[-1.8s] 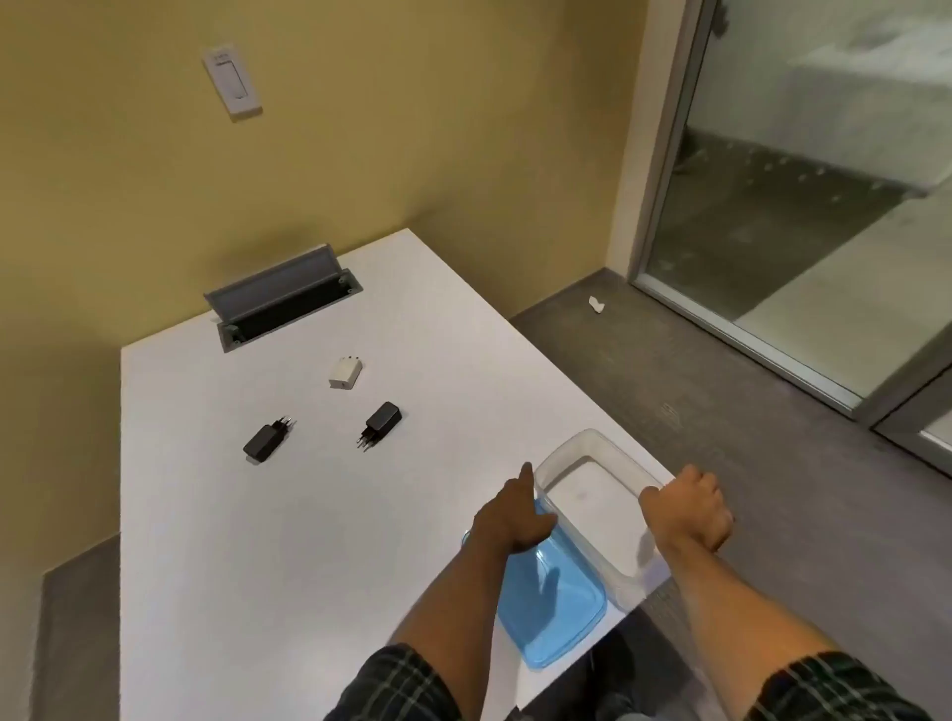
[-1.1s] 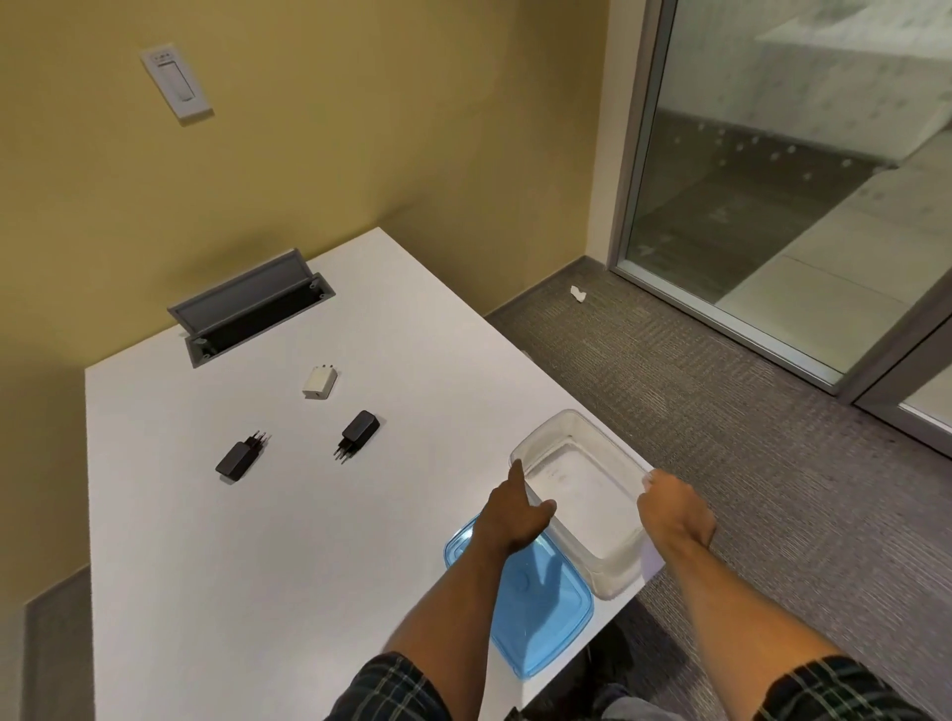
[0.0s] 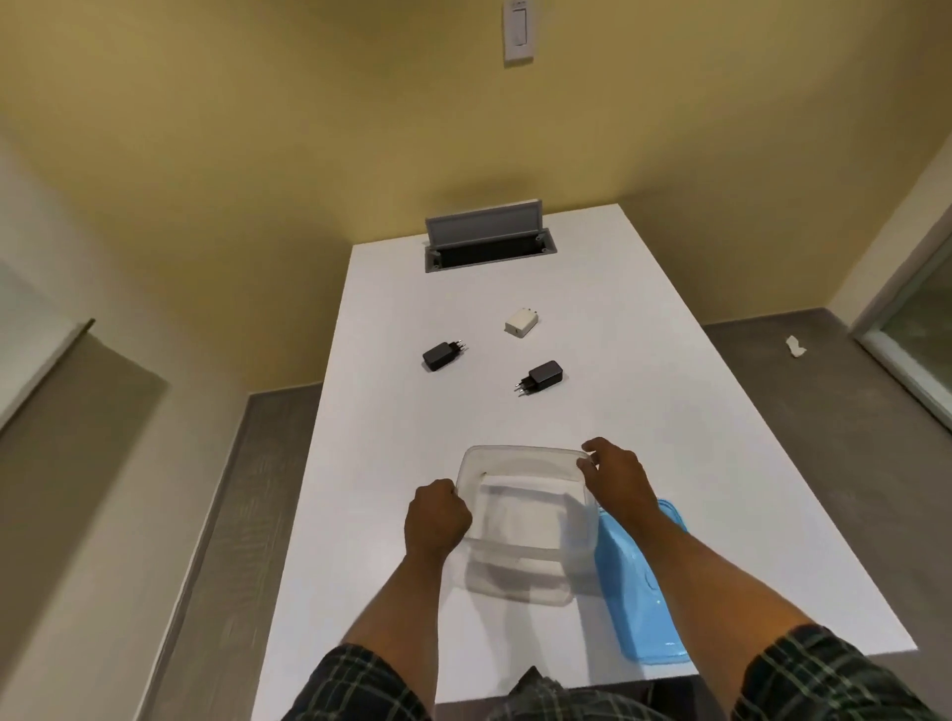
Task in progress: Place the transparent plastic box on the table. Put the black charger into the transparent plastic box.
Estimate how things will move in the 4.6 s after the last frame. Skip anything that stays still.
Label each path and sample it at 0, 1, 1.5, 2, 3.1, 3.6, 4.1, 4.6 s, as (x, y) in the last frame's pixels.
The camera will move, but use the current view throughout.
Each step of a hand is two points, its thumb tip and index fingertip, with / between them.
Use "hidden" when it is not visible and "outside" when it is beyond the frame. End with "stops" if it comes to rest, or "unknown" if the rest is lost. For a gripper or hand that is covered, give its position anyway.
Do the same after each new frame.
transparent plastic box: (528, 508) (467, 553) stops
black charger: (543, 376) (543, 376) (543, 376) (543, 376) (442, 369) (443, 370) (423, 385) (395, 439)
left hand: (445, 506)/(451, 515) (391, 583)/(392, 589) (384, 527)/(370, 519) (392, 488)/(362, 460) (408, 441)/(386, 416) (412, 445)/(393, 423) (388, 485)/(371, 465) (368, 528)/(345, 503)
right hand: (584, 460)/(585, 451) (522, 505)/(506, 474) (500, 486)/(495, 465) (508, 463)/(501, 446) (493, 401)/(481, 376) (495, 400)/(485, 386) (451, 418)/(470, 413) (416, 472)/(443, 465)

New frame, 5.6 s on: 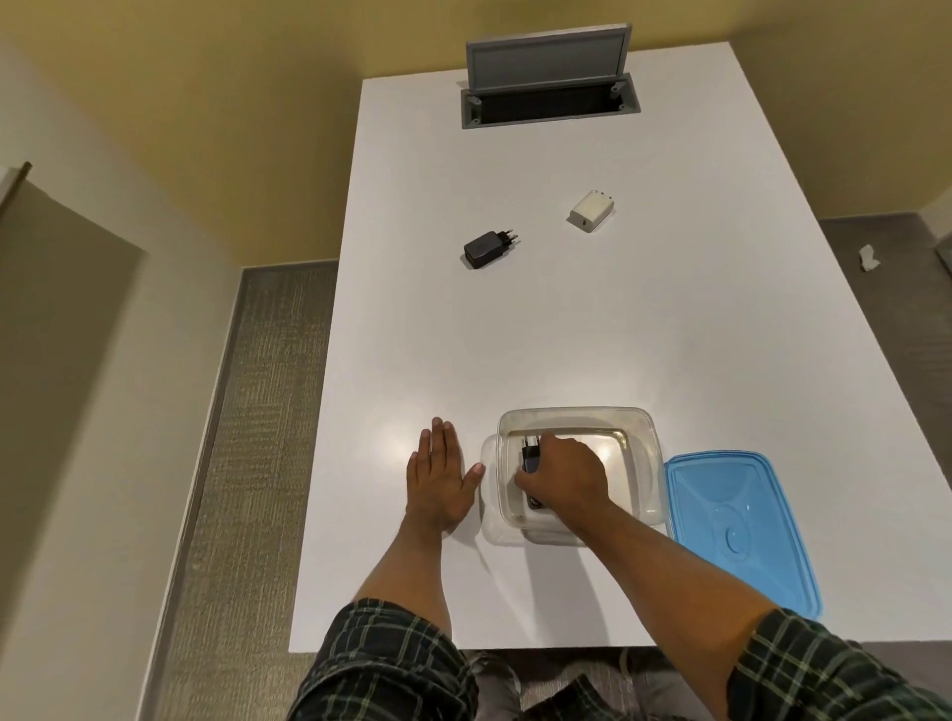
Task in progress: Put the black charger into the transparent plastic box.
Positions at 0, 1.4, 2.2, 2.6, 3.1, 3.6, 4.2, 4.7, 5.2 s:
black charger: (486, 248) (486, 248) (486, 248) (486, 248) (487, 236) (502, 253) (475, 305) (514, 343) (546, 432)
left hand: (475, 464)/(444, 425) (479, 465)/(447, 426) (464, 422)/(443, 385) (460, 388)/(443, 355) (453, 338)/(441, 308) (455, 345)/(445, 317) (433, 351)/(422, 326) (448, 406)/(434, 372) (461, 466)/(441, 426)
right hand: (526, 472)/(542, 463) (519, 441)/(542, 467) (507, 375)/(523, 375) (514, 344)/(516, 329) (473, 254)/(484, 204) (482, 262)/(486, 254) (472, 308)/(484, 270) (511, 358)/(517, 317) (555, 460)/(549, 421)

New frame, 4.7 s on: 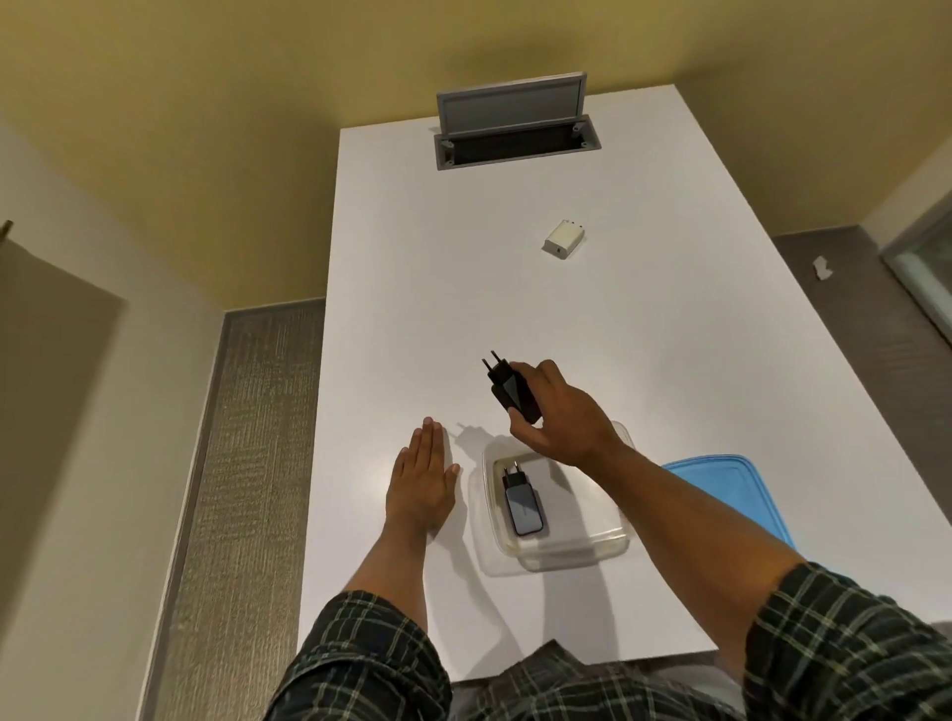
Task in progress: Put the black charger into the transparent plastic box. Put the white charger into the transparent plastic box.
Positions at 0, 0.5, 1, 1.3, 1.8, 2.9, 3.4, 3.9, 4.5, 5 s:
black charger: (513, 391) (563, 498) (584, 511) (577, 518) (566, 537) (575, 560) stops
white charger: (564, 238) (564, 238) (564, 238) (564, 238) (564, 238) (564, 238) (564, 238) (564, 238) (598, 227) (575, 276)
left hand: (450, 465)/(432, 428) (471, 532)/(444, 488) (494, 561)/(465, 507) (491, 574)/(460, 522) (481, 585)/(455, 533) (497, 460)/(486, 417) (518, 392)/(501, 349) (531, 351)/(504, 314) (524, 339)/(508, 310) (514, 352)/(497, 324)
right hand: (517, 414)/(519, 370) (576, 525)/(564, 480) (599, 536)/(604, 513) (582, 553)/(596, 522) (580, 547)/(586, 534) (606, 415)/(616, 381) (594, 330)/(601, 299) (583, 259)/(592, 225) (571, 246)/(583, 227) (589, 284)/(580, 284)

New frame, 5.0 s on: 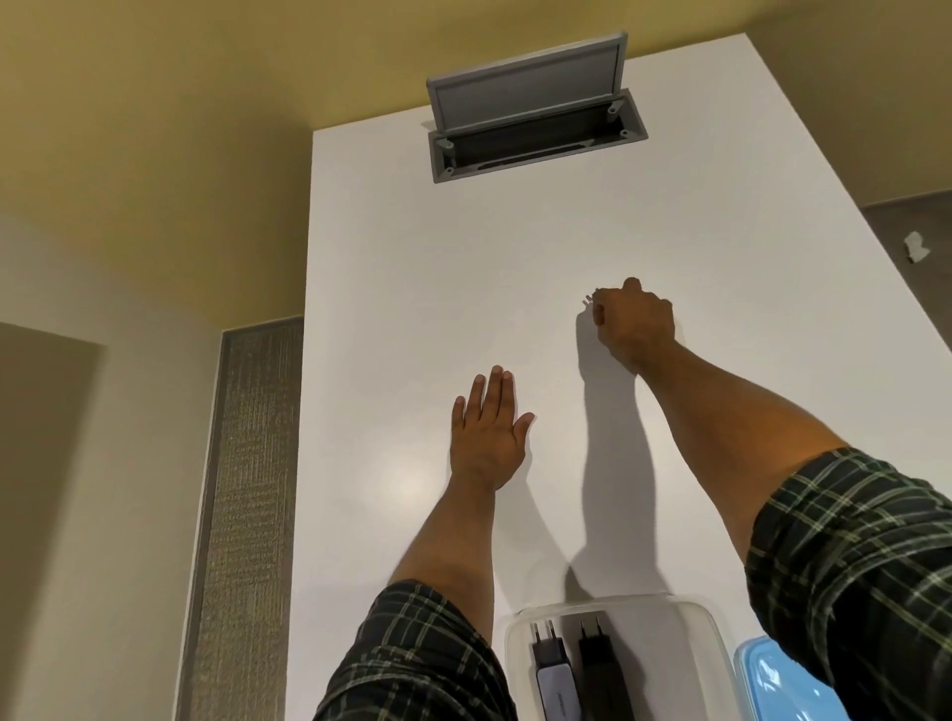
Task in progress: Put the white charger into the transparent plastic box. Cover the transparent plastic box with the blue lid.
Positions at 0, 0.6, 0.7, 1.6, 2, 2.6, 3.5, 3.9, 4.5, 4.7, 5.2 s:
white charger: (598, 306) (582, 372) (581, 379) (646, 653) outside outside outside outside stops
left hand: (524, 415)/(502, 376) (487, 457)/(471, 421) (478, 468)/(458, 432) (459, 623)/(432, 566) (495, 690)/(464, 626) outside/(464, 659) (480, 717)/(456, 655) (464, 706)/(470, 708) outside/(705, 679) outside/(735, 685) outside/(781, 703)
right hand: (616, 322)/(605, 321) (571, 400)/(581, 356) (572, 406)/(581, 355) (642, 673)/(632, 593) outside/(677, 651) (659, 692)/(674, 641) (650, 689)/(652, 650) (685, 681)/(709, 690) outside/(868, 699) outside/(888, 705) outside

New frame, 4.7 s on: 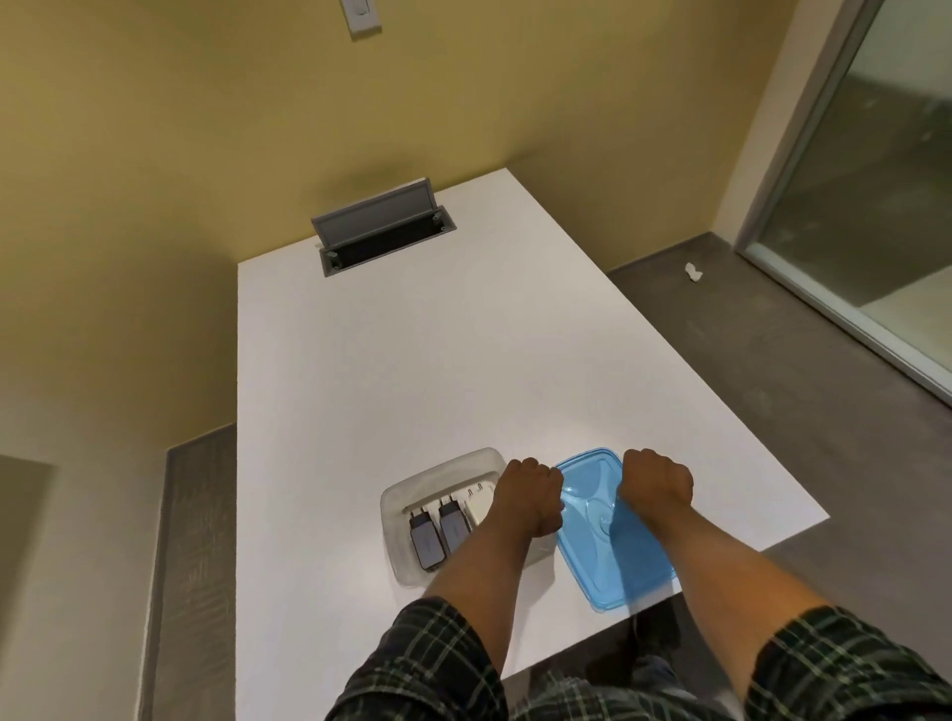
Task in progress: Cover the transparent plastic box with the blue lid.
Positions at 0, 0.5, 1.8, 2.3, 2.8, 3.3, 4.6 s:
blue plastic lid: (610, 528) (637, 526) (586, 395) (546, 425) (499, 482) (488, 497) (491, 488)
left hand: (555, 497)/(546, 478) (599, 505)/(584, 497) (528, 399)/(524, 394) (484, 431)/(475, 416) (436, 485)/(419, 494) (428, 504)/(412, 507) (450, 554)/(420, 458)
right hand: (638, 485)/(633, 477) (687, 505)/(675, 498) (598, 429)/(598, 411) (597, 404)/(600, 407) (538, 457)/(552, 451) (529, 467)/(540, 458) (542, 520)/(528, 418)

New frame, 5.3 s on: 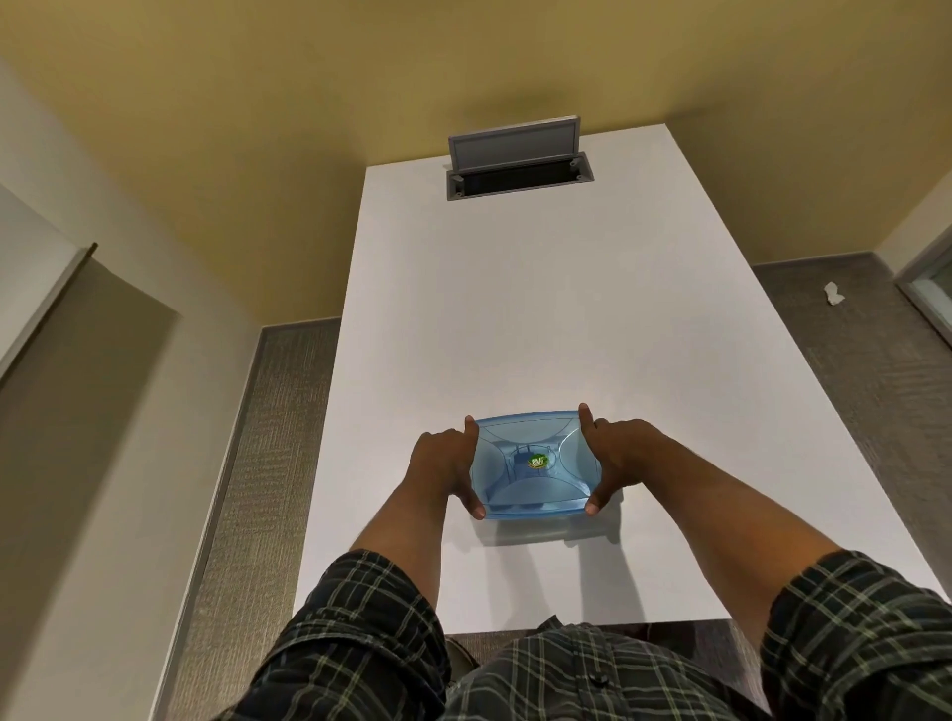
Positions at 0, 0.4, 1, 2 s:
right hand: (590, 516)/(586, 400) (602, 516)/(589, 397) (591, 508)/(584, 421) (581, 416)/(599, 436)

